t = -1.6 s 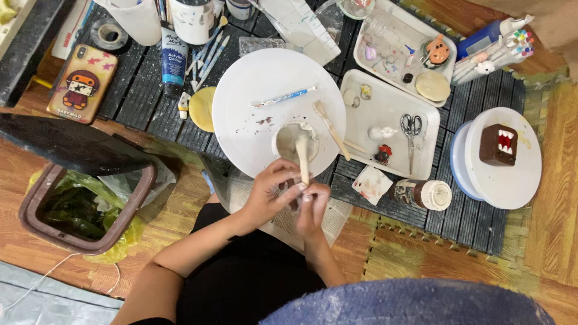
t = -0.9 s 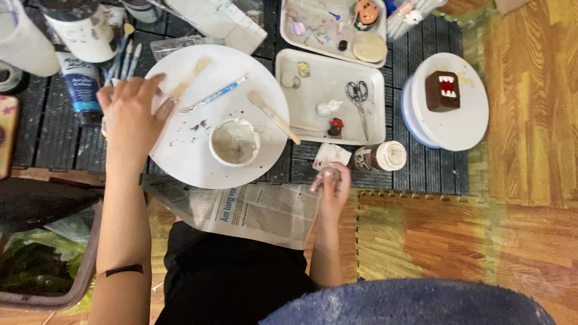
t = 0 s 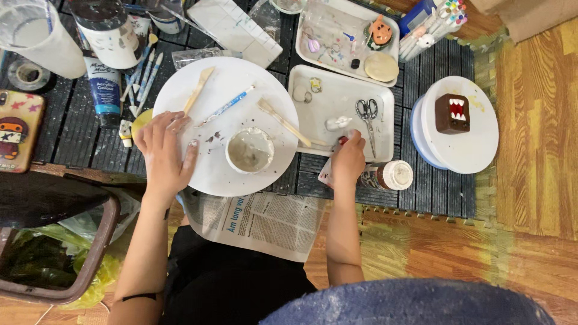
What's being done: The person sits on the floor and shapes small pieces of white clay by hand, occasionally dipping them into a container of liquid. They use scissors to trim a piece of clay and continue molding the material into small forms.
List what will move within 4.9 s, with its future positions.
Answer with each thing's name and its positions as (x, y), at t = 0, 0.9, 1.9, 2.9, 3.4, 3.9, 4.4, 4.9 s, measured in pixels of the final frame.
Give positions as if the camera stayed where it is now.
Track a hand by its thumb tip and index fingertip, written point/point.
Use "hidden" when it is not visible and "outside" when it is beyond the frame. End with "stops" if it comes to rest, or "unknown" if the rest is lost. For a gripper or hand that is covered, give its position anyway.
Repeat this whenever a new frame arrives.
small red figurine: (342, 141) (343, 166) hidden (342, 167) (333, 176) (323, 190) (308, 194) (303, 195)
small dark figurine keychain: hidden (343, 175) (342, 157) (354, 141) (355, 151) stops
small lump of white clay: hidden hidden hidden hidden (333, 175) (324, 198) (313, 203) (310, 205)
large white turntable: (225, 125) (247, 130) stops
left hand: (196, 143)/(184, 119) (342, 160)/(345, 156) (331, 152)/(337, 152) (331, 170)/(335, 159) (327, 184)/(330, 160) (320, 202)/(319, 180) (309, 207)/(306, 188) (305, 205)/(303, 191)
right hand: (341, 143)/(351, 132) (342, 180)/(350, 170) (354, 154)/(340, 158) (352, 146)/(360, 136) (336, 181)/(339, 175) (327, 197)/(332, 190) (318, 199)/(321, 196) (317, 204)/(317, 199)

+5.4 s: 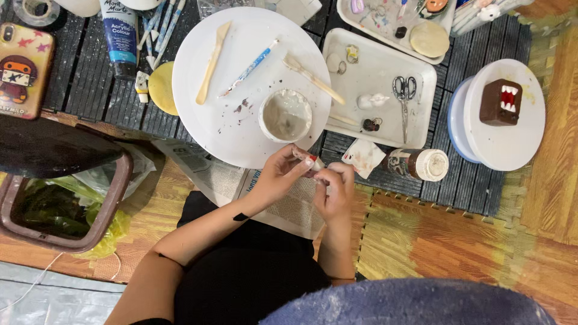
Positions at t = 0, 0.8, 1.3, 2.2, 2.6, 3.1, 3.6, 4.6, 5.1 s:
small red figurine: (309, 161) (315, 165) (310, 163) (308, 166) (313, 166) (313, 170) (314, 165) (304, 174) (308, 172)
small lump of white clay: (317, 165) (323, 165) (320, 166) (316, 173) (318, 174) (317, 180) (313, 172) (300, 180) (299, 176)
left hand: (307, 162)/(308, 161) (315, 177)/(308, 162) (310, 170)/(309, 161) (310, 174)/(322, 164) (317, 184)/(317, 156) (316, 183)/(322, 153) (312, 181)/(314, 155) (296, 181)/(308, 174) (297, 181)/(304, 168)
right hand: (321, 177)/(320, 173) (328, 171)/(333, 170) (331, 172)/(328, 166) (326, 176)/(325, 172) (332, 178)/(333, 174) (332, 173)/(331, 171) (326, 177)/(327, 172) (319, 174)/(320, 176) (340, 168)/(339, 168)

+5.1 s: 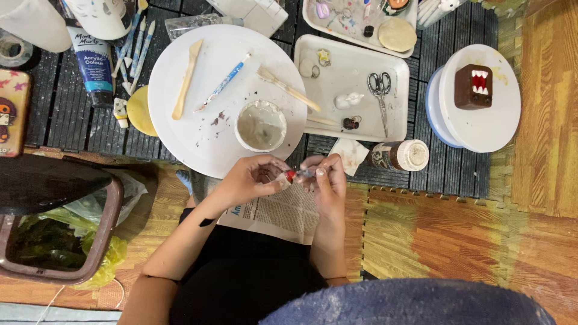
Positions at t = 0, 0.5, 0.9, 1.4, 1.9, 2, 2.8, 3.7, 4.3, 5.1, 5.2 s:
small red figurine: (292, 174) (292, 170) (297, 170) (306, 170) (299, 164) (296, 164) (286, 178) (294, 184) (290, 176) (284, 184) (284, 186)
small lump of white clay: (284, 180) (282, 175) (282, 181) (239, 157) (197, 133) (197, 128) (190, 131) stops
left hand: (282, 184)/(288, 171) (280, 182)/(288, 165) (285, 188)/(292, 165) (244, 167)/(241, 151) (207, 143)/(192, 130) (214, 145)/(203, 132) (283, 182)/(281, 169) (293, 188)/(293, 176) (285, 177)/(287, 171) (282, 190)/(284, 177) (282, 196)/(285, 185)
right hand: (323, 168)/(322, 168) (313, 167)/(305, 163) (298, 173)/(297, 168) (306, 169)/(304, 164) (299, 163)/(294, 164) (297, 164)/(292, 166) (292, 182)/(290, 182) (302, 187)/(305, 191) (294, 180)/(297, 179) (301, 178)/(290, 182) (304, 176)/(295, 176)

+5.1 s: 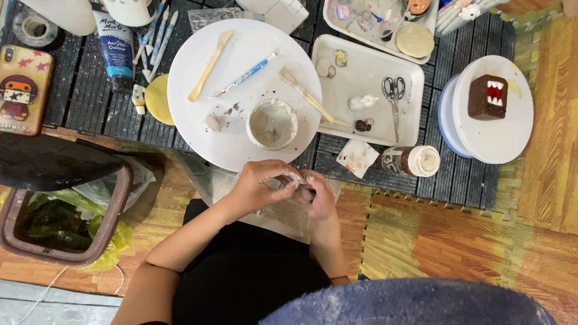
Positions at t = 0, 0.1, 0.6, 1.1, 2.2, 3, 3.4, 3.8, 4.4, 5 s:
small red figurine: (297, 182) (297, 185) (262, 160) (219, 130) (241, 116) stops
small dark figurine keychain: (362, 125) (362, 125) (362, 125) (362, 125) (362, 125) (360, 119) (356, 123) (329, 157) (323, 167) (317, 176)
large white turntable: (244, 95) (244, 95) (244, 95) (244, 95) (256, 94) stops
left hand: (295, 188)/(297, 176) (294, 194)/(298, 184) (220, 128)/(215, 119) (223, 132)/(218, 106) (225, 143)/(227, 129) (265, 167)/(271, 157) (273, 181)/(281, 159) (309, 177)/(313, 162) (305, 175)/(306, 162) (309, 174)/(307, 166)
right hand: (312, 179)/(300, 182) (315, 177)/(305, 177) (332, 163)/(331, 173) (338, 150)/(330, 166) (375, 166)/(374, 158) (357, 121)/(365, 119) (361, 118)/(361, 125) (333, 147)/(320, 149) (328, 161)/(316, 159) (326, 170)/(314, 163)

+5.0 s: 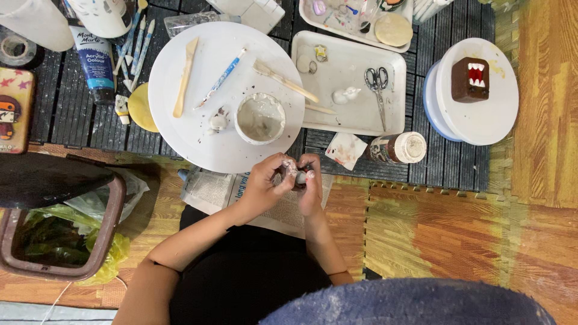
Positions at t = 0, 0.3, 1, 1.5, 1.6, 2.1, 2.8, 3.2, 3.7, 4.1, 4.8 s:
small dark figurine keychain: (299, 178) (301, 178) (299, 167) (299, 165) (298, 166) (301, 167) stops
left hand: (295, 176)/(293, 168) (291, 173)/(293, 170) (287, 168)/(287, 165) (291, 179)/(286, 163) (291, 179)/(286, 162) (288, 172)/(286, 162) (287, 164)/(291, 162) (288, 172)/(287, 162) (292, 171)/(295, 166) (287, 168)/(293, 164) (295, 175)/(296, 161)
right hand: (313, 170)/(301, 164) (314, 171)/(305, 165) (301, 165)/(301, 152) (296, 170)/(299, 153) (292, 172)/(300, 154) (295, 174)/(303, 156) (302, 171)/(299, 163) (304, 171)/(303, 159) (312, 166)/(296, 163) (319, 168)/(298, 169) (312, 167)/(304, 155)

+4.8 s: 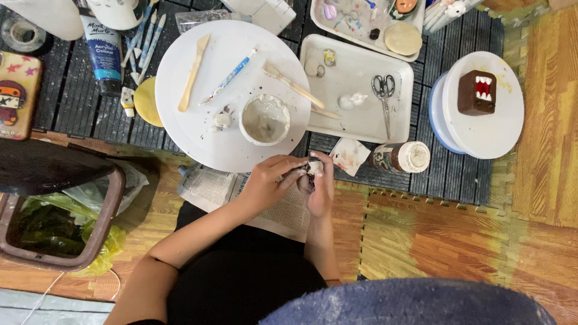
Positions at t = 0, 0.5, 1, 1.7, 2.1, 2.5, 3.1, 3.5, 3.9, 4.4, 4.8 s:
small dark figurine keychain: (312, 167) (311, 167) (313, 165) (338, 179) (334, 162) (300, 169) (302, 169) (312, 170) (308, 172) (308, 181) (303, 182)
left hand: (302, 175)/(304, 161) (304, 176)/(301, 165) (301, 179)/(306, 167) (301, 177)/(302, 178) (257, 152)/(260, 150) (255, 150)/(263, 143) (262, 158)/(265, 148) (260, 161)/(263, 148) (285, 184)/(287, 172) (287, 183)/(291, 174) (285, 189)/(285, 178)
right hand: (319, 168)/(311, 155) (312, 171)/(311, 156) (316, 166)/(308, 155) (340, 177)/(345, 167) (334, 162)/(330, 155) (283, 165)/(287, 164) (296, 172)/(294, 166) (311, 175)/(307, 170) (313, 176)/(308, 172) (316, 183)/(310, 179) (307, 184)/(304, 180)

